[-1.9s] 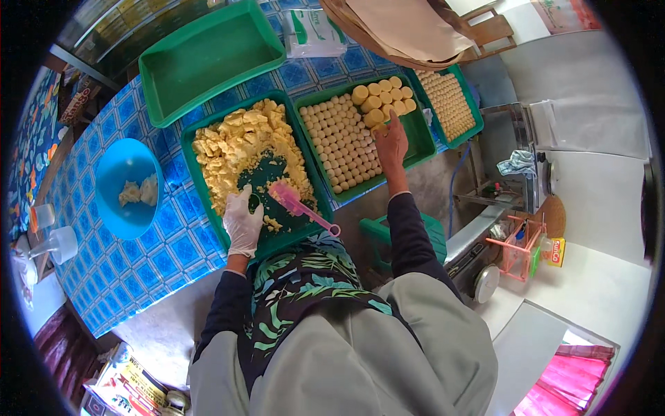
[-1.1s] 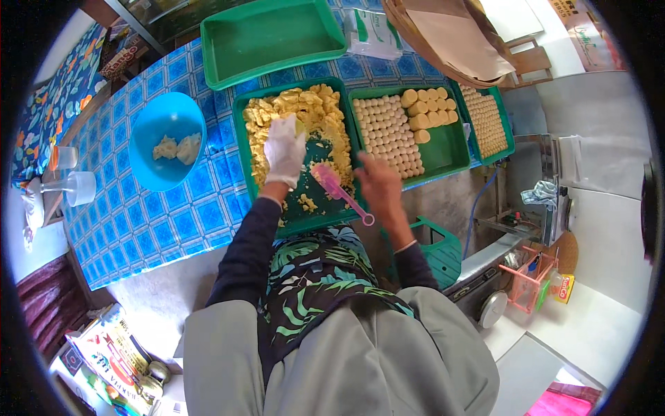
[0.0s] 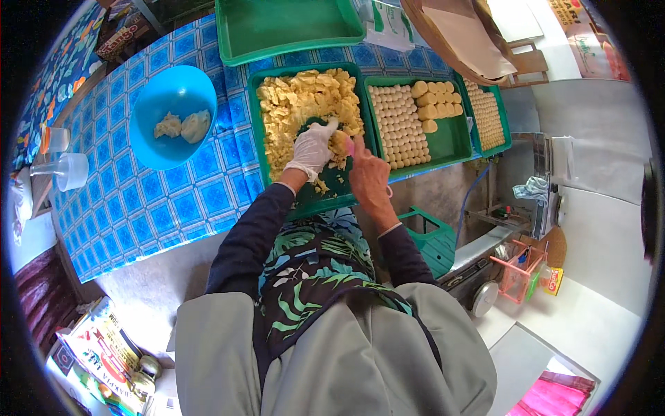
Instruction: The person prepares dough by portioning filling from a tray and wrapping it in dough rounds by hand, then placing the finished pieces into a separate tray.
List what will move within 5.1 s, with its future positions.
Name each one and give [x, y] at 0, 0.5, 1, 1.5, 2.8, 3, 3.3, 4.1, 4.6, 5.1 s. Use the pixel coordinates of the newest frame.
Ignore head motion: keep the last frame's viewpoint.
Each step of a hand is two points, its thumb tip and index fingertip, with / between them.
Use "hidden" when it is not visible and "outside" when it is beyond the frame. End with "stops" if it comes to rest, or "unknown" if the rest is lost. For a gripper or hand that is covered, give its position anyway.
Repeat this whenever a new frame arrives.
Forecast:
pink plastic scoop: [352, 151] [336, 157] [332, 151] [345, 166] [345, 153] [322, 157] [320, 157] [339, 178] stops
small ring mold: [326, 135] [319, 145] [312, 149] [320, 147] [311, 150] [303, 155] [299, 157] [312, 153] [301, 171] [304, 158]
round yellow filling disc: hidden hidden hidden hidden hidden hidden hidden [315, 153] [312, 152] [426, 124]
left hand: [330, 152]/[329, 120] [326, 149]/[322, 140] [316, 158]/[303, 134] [319, 154]/[314, 129] [316, 154]/[312, 138] [308, 155]/[299, 136] [307, 162]/[295, 138] [312, 155]/[312, 144] [309, 174]/[300, 159] [308, 163]/[300, 148]
right hand: [355, 162]/[358, 144] [342, 171]/[339, 144] [338, 161]/[321, 140] [349, 171]/[331, 154] [347, 157]/[331, 141] [318, 155]/[311, 149] [318, 161]/[306, 149] [313, 152]/[318, 146] [315, 157]/[319, 145] [411, 129]/[424, 115]

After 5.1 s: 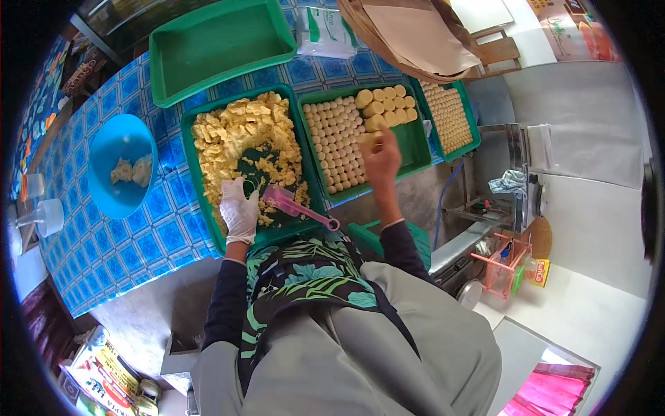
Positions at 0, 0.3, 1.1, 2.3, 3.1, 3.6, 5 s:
pink plastic scoop: [295, 207] [295, 207] [291, 205] [274, 180] [280, 181] [261, 174] hidden
small ring mold: [248, 188] [249, 187] hidden [250, 171] [253, 167] [245, 170] [249, 205]
left hand: [254, 193]/[244, 180] [255, 192]/[245, 178] [260, 139]/[255, 127] [252, 184]/[236, 158] [249, 178]/[240, 154] [250, 181]/[240, 157] [256, 205]/[243, 194]
right hand: [358, 145]/[372, 127] [380, 142]/[396, 121] [292, 191]/[291, 177] [264, 183]/[256, 172] [268, 183]/[267, 174] [259, 180]/[247, 166] [253, 180]/[245, 165]

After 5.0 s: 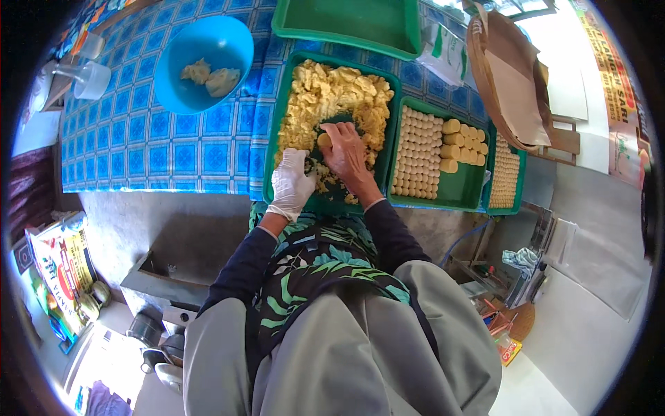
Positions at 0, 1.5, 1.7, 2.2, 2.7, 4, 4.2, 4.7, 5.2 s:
pink plastic scoop: hidden [352, 185] [351, 176] [332, 136] [352, 152] [348, 179] stops
small ring mold: [309, 165] hidden [327, 125] [317, 130] [327, 127] [329, 134] [308, 156] [315, 144] [324, 139]
round yellow filling disc: [324, 140] [450, 164] [450, 164] [450, 164] [450, 164] [450, 164] [450, 164] hidden hidden
round yellow filling disc: hidden hidden hidden hidden [326, 126] [324, 135] [323, 136] [452, 164] [453, 166]
left hand: [315, 169]/[308, 153] [318, 145]/[322, 121] [316, 137]/[321, 125] [319, 142]/[322, 122] [317, 145]/[316, 119] [326, 141]/[324, 133] [315, 161]/[307, 146] [318, 150]/[313, 133] [328, 141]/[323, 124]
right hand: [323, 145]/[325, 127] [378, 176]/[380, 160] [357, 186]/[353, 171] [331, 149]/[329, 121] [345, 150]/[338, 135] [326, 137]/[339, 132] [327, 147]/[333, 130] [436, 165]/[453, 160] [458, 173]/[475, 163]

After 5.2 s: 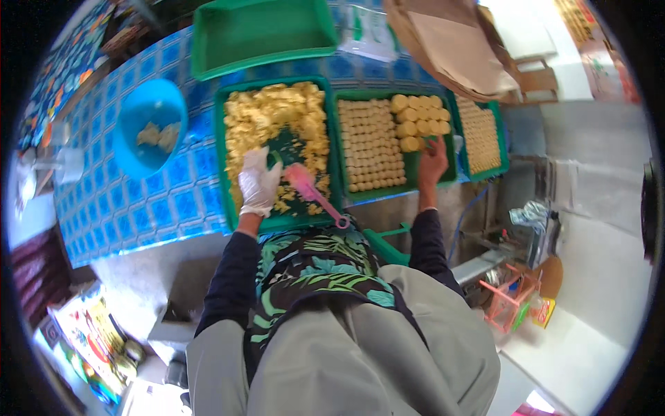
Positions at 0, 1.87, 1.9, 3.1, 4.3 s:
pink plastic scoop: [312, 191] [306, 166] [303, 166] [297, 166] [290, 186]
left hand: [276, 162]/[266, 148] [279, 162]/[277, 144] [278, 163]/[275, 145] [280, 163]/[280, 162] [277, 167]/[277, 167]
right hand: [425, 147]/[439, 131] [307, 170]/[299, 155] [304, 170]/[296, 154] [299, 178]/[291, 160] [283, 143]/[285, 140]

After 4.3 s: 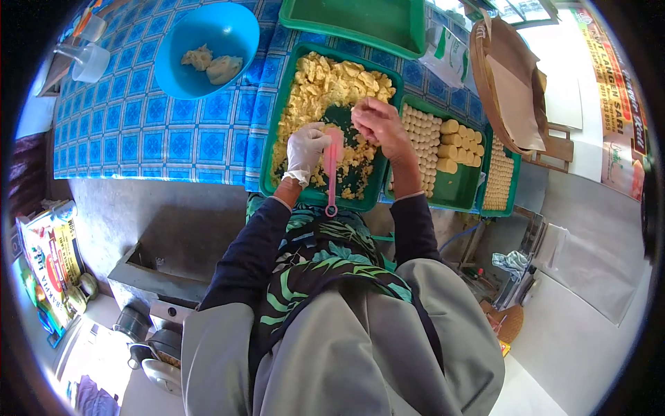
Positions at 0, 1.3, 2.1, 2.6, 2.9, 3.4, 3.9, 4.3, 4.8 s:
pink plastic scoop: [332, 163] [332, 163] [333, 163] [333, 162] [332, 162] [332, 163] [334, 158] [369, 157] [340, 145]
left hand: [330, 140]/[328, 140] [329, 138]/[325, 144] [328, 137]/[325, 140] [328, 138]/[325, 141] [327, 139]/[323, 144] [328, 139]/[325, 142] [329, 137]/[325, 138] [319, 140]/[322, 130] [320, 142]/[315, 118]
right hand: [353, 121]/[355, 119] [372, 127]/[359, 127] [429, 169]/[373, 107] [414, 100]/[449, 84] [413, 90]/[455, 83] [417, 93]/[456, 91] [335, 169]/[339, 145] [368, 170]/[366, 149] [343, 149]/[336, 129]

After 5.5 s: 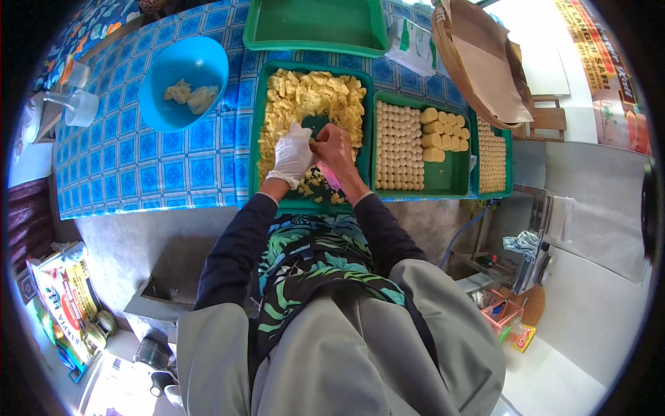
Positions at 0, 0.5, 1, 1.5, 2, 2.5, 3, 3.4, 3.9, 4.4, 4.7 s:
pink plastic scoop: [329, 176] [329, 176] [329, 176] [329, 176] [329, 176] [345, 178] [341, 162] [341, 147] [331, 145] [315, 137] [321, 148]
small ring mold: [311, 144] [294, 178] [298, 161] [296, 158] [300, 159] [292, 188] [313, 119] [313, 122] [304, 130] [300, 133] [299, 136]
round yellow filling disc: hidden [306, 144] [434, 148] [439, 152] stops
left hand: [312, 149]/[308, 140] [300, 181]/[290, 165] [305, 168]/[296, 152] [304, 165]/[295, 149] [307, 167]/[298, 150] [302, 199]/[294, 177] [316, 147]/[311, 127] [321, 135]/[314, 115] [314, 136]/[304, 134] [306, 143]/[295, 117] [303, 144]/[295, 119]
right hand: [309, 144]/[319, 139] [310, 153]/[308, 135] [414, 150]/[432, 141] [443, 162]/[455, 148] [433, 171]/[433, 168] [352, 202]/[345, 186] [345, 166]/[344, 157] [336, 150]/[338, 142] [338, 165]/[338, 140] [315, 147]/[308, 123] [325, 160]/[312, 136]

